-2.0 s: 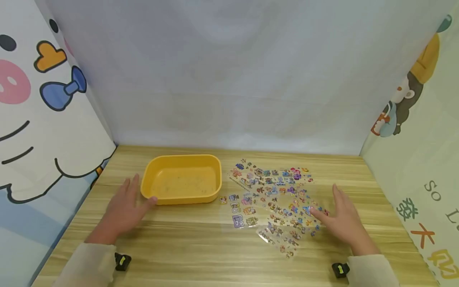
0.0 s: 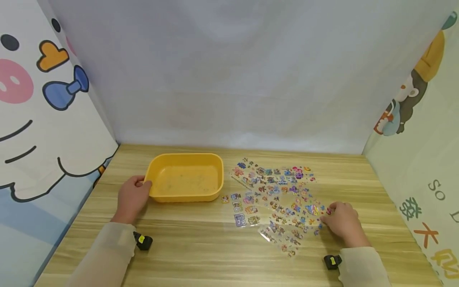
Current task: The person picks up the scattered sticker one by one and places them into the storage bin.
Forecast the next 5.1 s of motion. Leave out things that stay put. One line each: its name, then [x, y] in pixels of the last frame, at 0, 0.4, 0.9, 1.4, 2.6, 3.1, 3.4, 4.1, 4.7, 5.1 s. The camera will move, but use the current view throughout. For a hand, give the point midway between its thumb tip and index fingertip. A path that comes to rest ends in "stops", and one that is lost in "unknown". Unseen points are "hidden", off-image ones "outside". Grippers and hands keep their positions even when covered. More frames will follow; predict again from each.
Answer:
clear sheet of blue and yellow stickers: [307, 210] [307, 210] [307, 209] [310, 207] [308, 200] [290, 182] [268, 181] [232, 169] [210, 174] [202, 174]
right hand: [318, 208] [319, 208] [317, 210] [319, 210] [318, 192] [296, 180] [277, 177] [243, 165] [223, 164] [213, 162]

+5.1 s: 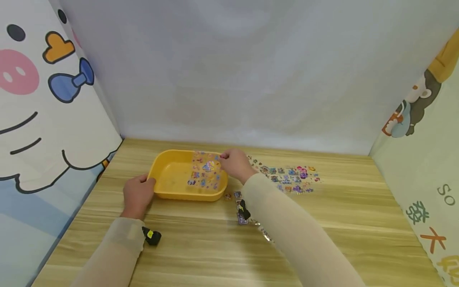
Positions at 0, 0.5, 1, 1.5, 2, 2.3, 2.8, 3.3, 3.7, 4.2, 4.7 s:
clear sheet of blue and yellow stickers: [206, 171] [204, 175] [197, 181] stops
right hand: [217, 159] [213, 164] [218, 161] [228, 165] [250, 178] [267, 182] [284, 192] [293, 208] [294, 219] [297, 228] [296, 227]

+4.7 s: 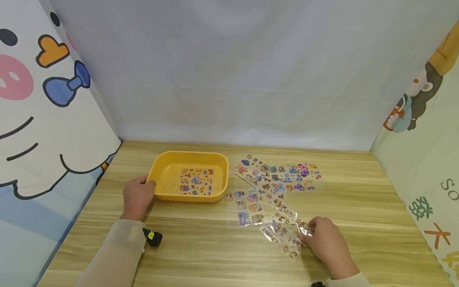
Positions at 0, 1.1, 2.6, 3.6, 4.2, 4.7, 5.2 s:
clear sheet of brown stickers: [286, 234] [287, 227] [291, 201] [263, 182] [224, 178] [204, 174] [193, 169]
right hand: [298, 226] [301, 222] [301, 205] [269, 193] [236, 186] [217, 183] [204, 174]

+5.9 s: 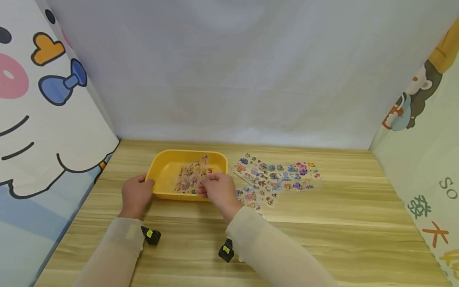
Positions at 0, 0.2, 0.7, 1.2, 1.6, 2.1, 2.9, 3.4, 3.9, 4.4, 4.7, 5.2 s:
clear sheet of brown stickers: [192, 175] [191, 180] [183, 179] stops
right hand: [200, 177] [200, 176] [204, 179] [220, 178] [244, 173] [265, 166] [278, 165] [293, 164] [299, 162] [301, 162] [304, 162] [304, 165]

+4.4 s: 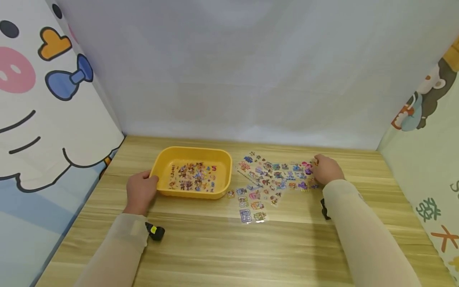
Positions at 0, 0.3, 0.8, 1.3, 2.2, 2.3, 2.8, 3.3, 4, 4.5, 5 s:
clear sheet of pink and purple stickers: [306, 174] [305, 173] [304, 172] [301, 171] [296, 168] [295, 168] [293, 167] [287, 166] [262, 165] [243, 167] [228, 165]
right hand: [306, 161] [309, 162] [309, 164] [305, 169] [301, 163] [301, 164] [299, 166] [293, 168] [269, 171] [251, 173] [237, 168]

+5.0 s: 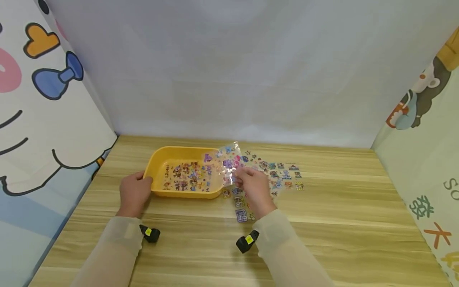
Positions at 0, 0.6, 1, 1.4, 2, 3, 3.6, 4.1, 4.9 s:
clear sheet of pink and purple stickers: [223, 165] [216, 167] [213, 169] [211, 171] [211, 172] [182, 176] stops
right hand: [232, 167] [223, 164] [215, 165] [222, 166] [221, 172] [220, 171] [230, 169] [258, 169] [286, 160]

